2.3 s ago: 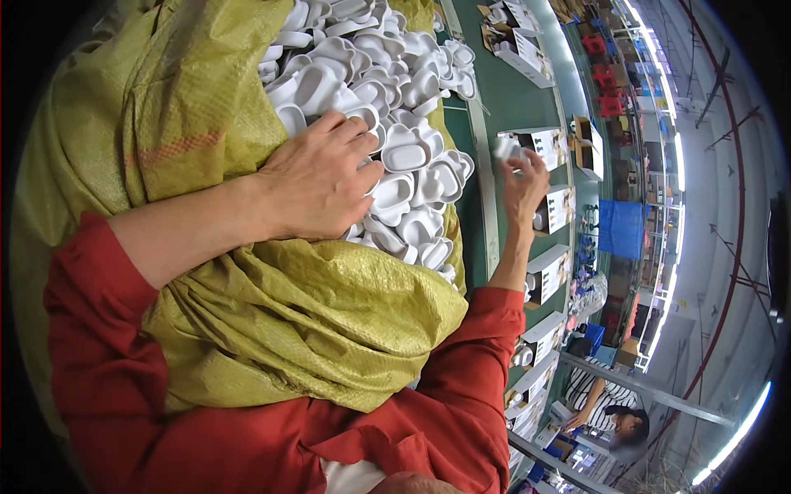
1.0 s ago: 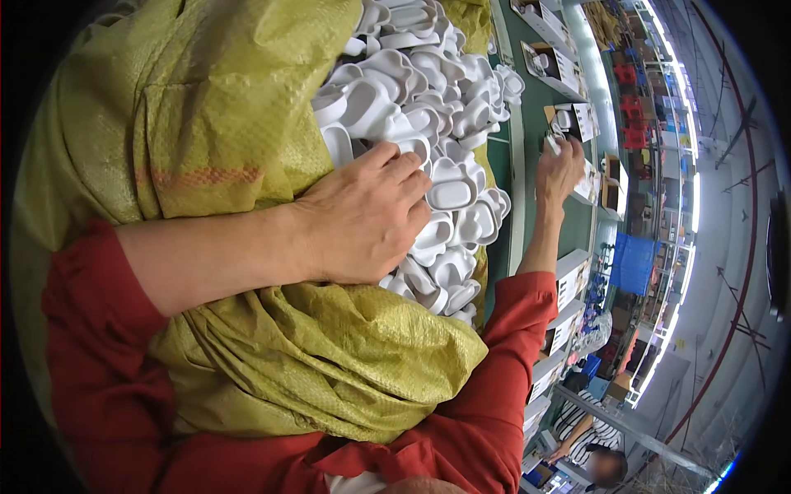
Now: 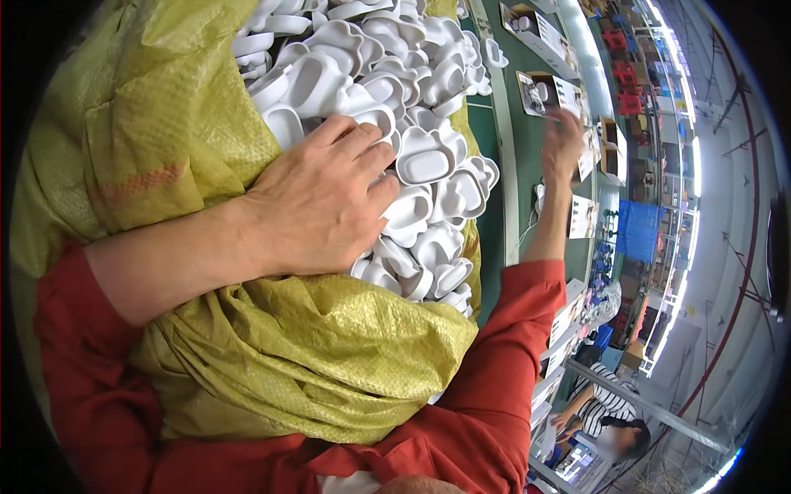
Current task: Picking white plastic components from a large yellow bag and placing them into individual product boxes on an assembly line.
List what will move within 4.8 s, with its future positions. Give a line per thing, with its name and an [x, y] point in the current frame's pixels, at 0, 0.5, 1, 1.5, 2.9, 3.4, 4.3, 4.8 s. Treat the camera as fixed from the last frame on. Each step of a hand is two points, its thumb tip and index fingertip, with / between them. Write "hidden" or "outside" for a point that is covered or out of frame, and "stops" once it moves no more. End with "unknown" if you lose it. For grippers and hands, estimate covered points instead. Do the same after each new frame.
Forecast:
white plastic component: [494, 53] [494, 53] [499, 53] [568, 144] hidden hidden hidden hidden
white plastic component: hidden hidden hidden hidden [533, 176] [552, 200] hidden hidden
left hand: [370, 220]/[380, 184] [371, 222]/[377, 187] [377, 224]/[379, 190] [374, 224]/[375, 191] [408, 213]/[421, 166] [382, 315]/[419, 299] [382, 246]/[425, 229] [386, 240]/[436, 220]
right hand: [547, 119]/[554, 111] [545, 137]/[560, 135] [487, 56]/[499, 56] [563, 133]/[576, 136] [529, 182]/[531, 187] [554, 197]/[563, 193] [537, 217]/[543, 218] [512, 220]/[523, 213]

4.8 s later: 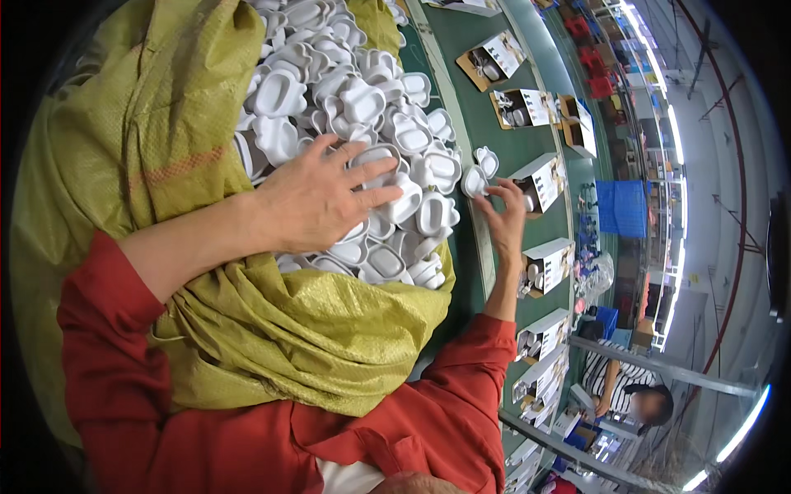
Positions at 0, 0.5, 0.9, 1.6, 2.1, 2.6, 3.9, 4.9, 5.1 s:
white plastic component: [473, 182] [523, 152] [521, 169] hidden hidden hidden hidden hidden hidden
white plastic component: [486, 161] [486, 161] [492, 233] [511, 185] [516, 229] hidden hidden hidden hidden
white plastic component: hidden [437, 168] [437, 168] [437, 168] [445, 154] [495, 158] hidden hidden hidden
white plastic component: hidden hidden hidden hidden hidden [451, 149] [451, 149] [490, 139] [511, 152]
left hand: [356, 212]/[394, 188] [362, 217]/[395, 194] [361, 215]/[394, 189] [365, 217]/[398, 193] [363, 208]/[400, 175] [363, 203]/[382, 158] stops
right hand: [478, 196]/[488, 188] [511, 154]/[518, 155] [508, 233]/[515, 232] [507, 190]/[519, 184] [451, 177]/[453, 170] [485, 163]/[495, 150] [498, 132]/[502, 130] [481, 148]/[484, 144] [512, 148]/[517, 147]

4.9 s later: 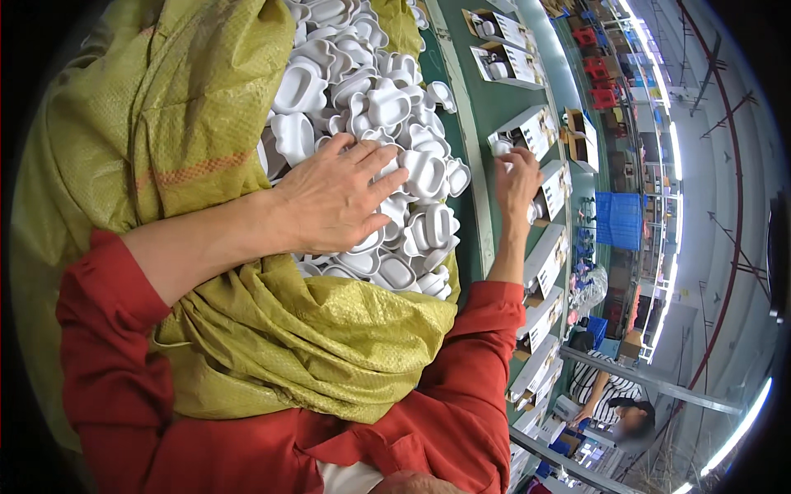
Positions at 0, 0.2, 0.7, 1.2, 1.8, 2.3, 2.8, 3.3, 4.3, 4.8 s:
yellow woven sack: [192, 198] [192, 198] [192, 198] [192, 198] [192, 198] [192, 198] [192, 198] [223, 144] [126, 292] [135, 291]
white plastic component: [502, 151] [520, 164] hidden hidden hidden hidden hidden hidden hidden hidden
white plastic component: [456, 177] [456, 177] [458, 173] [525, 141] hidden hidden hidden hidden hidden hidden
white plastic component: [441, 95] [441, 95] [441, 95] [441, 95] [441, 95] [471, 111] [519, 217] hidden hidden hidden
white plastic component: hidden hidden hidden hidden hidden hidden hidden [500, 178] [517, 159] [520, 192]
left hand: [380, 217]/[401, 171] [382, 219]/[403, 173] [379, 216]/[401, 171] [380, 218]/[401, 173] [381, 219]/[402, 173] [379, 220]/[402, 174] [374, 211]/[399, 170] [406, 168]/[435, 144] [166, 249]/[176, 139] [196, 226]/[227, 136]
right hand: [491, 159]/[495, 156] [521, 161]/[526, 160] [449, 188]/[456, 184] [523, 149]/[530, 152] [526, 179]/[530, 176] [464, 122]/[474, 118] [497, 208]/[508, 199] [492, 184]/[499, 184] [510, 165]/[516, 166] [456, 231]/[460, 213]

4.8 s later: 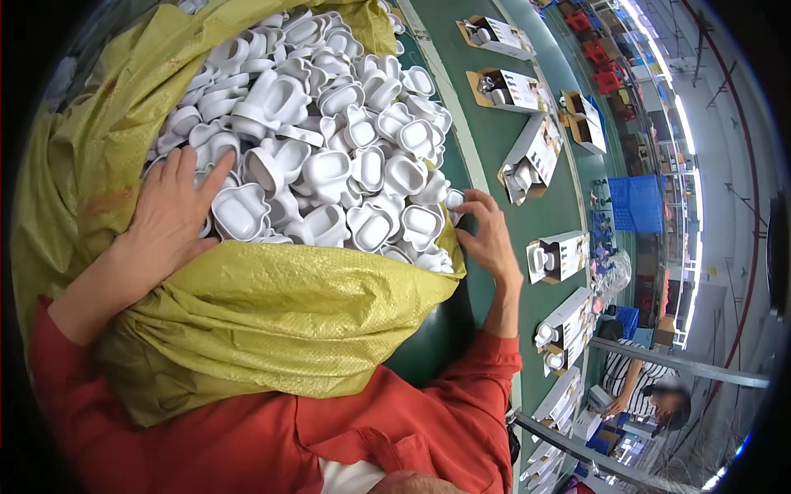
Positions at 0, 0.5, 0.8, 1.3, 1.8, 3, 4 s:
yellow woven sack: [154, 303] [177, 194] [176, 196] [174, 189] [170, 165] [164, 164] [164, 164]
white plastic component: [455, 204] [496, 135] [516, 156] [524, 187] hidden hidden hidden
white plastic component: hidden [430, 129] [430, 129] [438, 124] [530, 133] hidden hidden
left hand: [207, 237]/[226, 152] [276, 171]/[318, 121] [283, 165]/[333, 120] [298, 179]/[354, 143] [293, 154]/[335, 90] unknown
right hand: [462, 227]/[464, 207] [490, 155]/[495, 152] [530, 150]/[538, 148] [444, 137]/[450, 134] [533, 137]/[538, 137] [475, 123]/[481, 113] [510, 118]/[514, 113]

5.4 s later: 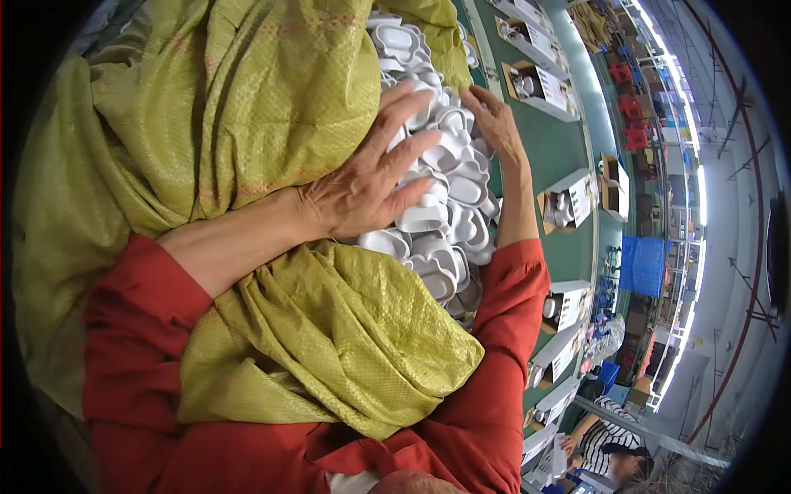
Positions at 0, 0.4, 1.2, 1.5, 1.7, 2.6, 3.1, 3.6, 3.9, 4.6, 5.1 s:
white plastic component: hidden hidden [515, 195] [544, 177] [545, 184] hidden hidden hidden hidden hidden hidden
white plastic component: hidden hidden hidden hidden hidden [519, 170] [552, 217] hidden hidden hidden hidden
white plastic component: hidden hidden hidden hidden hidden hidden [502, 167] [530, 168] [567, 207] hidden hidden
white plastic component: hidden hidden hidden hidden hidden hidden [503, 146] [503, 146] [503, 146] [537, 132] hidden
left hand: [421, 183]/[437, 136] [417, 170]/[413, 94] [439, 252]/[458, 196] [434, 288]/[470, 239] [409, 300]/[448, 272] [420, 221]/[432, 208] [423, 212]/[438, 198] [419, 219]/[435, 205] [421, 224]/[437, 210] stops
right hand: [465, 93]/[469, 92] [482, 152]/[479, 144] [506, 198]/[513, 201] [537, 183]/[542, 185] [542, 181]/[547, 184] [514, 177]/[518, 174] [555, 212]/[560, 213] [518, 192]/[522, 190] [560, 209]/[569, 208] [543, 145]/[547, 146] [526, 169]/[534, 157]

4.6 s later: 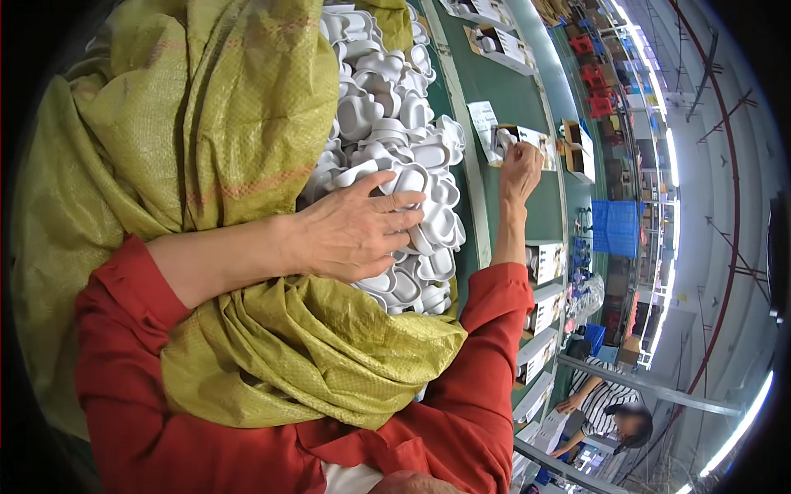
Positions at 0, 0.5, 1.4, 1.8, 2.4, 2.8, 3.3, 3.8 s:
yellow woven sack: [229, 212] [229, 212] [229, 212] [229, 212] [229, 212] [229, 212] [213, 199] [194, 230]
white plastic component: hidden hidden hidden hidden [449, 178] [508, 184] hidden hidden
left hand: [387, 259]/[404, 238] [387, 264]/[402, 242] [385, 206]/[406, 167] [376, 202]/[402, 146] [391, 212]/[418, 165] [394, 259]/[418, 221] [412, 213]/[434, 180] [360, 259]/[379, 221]
right hand: [513, 146]/[516, 147] [495, 172]/[503, 160] [514, 135]/[518, 132] [461, 167]/[470, 145] [445, 180]/[454, 168] [502, 196]/[508, 199] [475, 225]/[473, 204] [490, 210]/[494, 209]

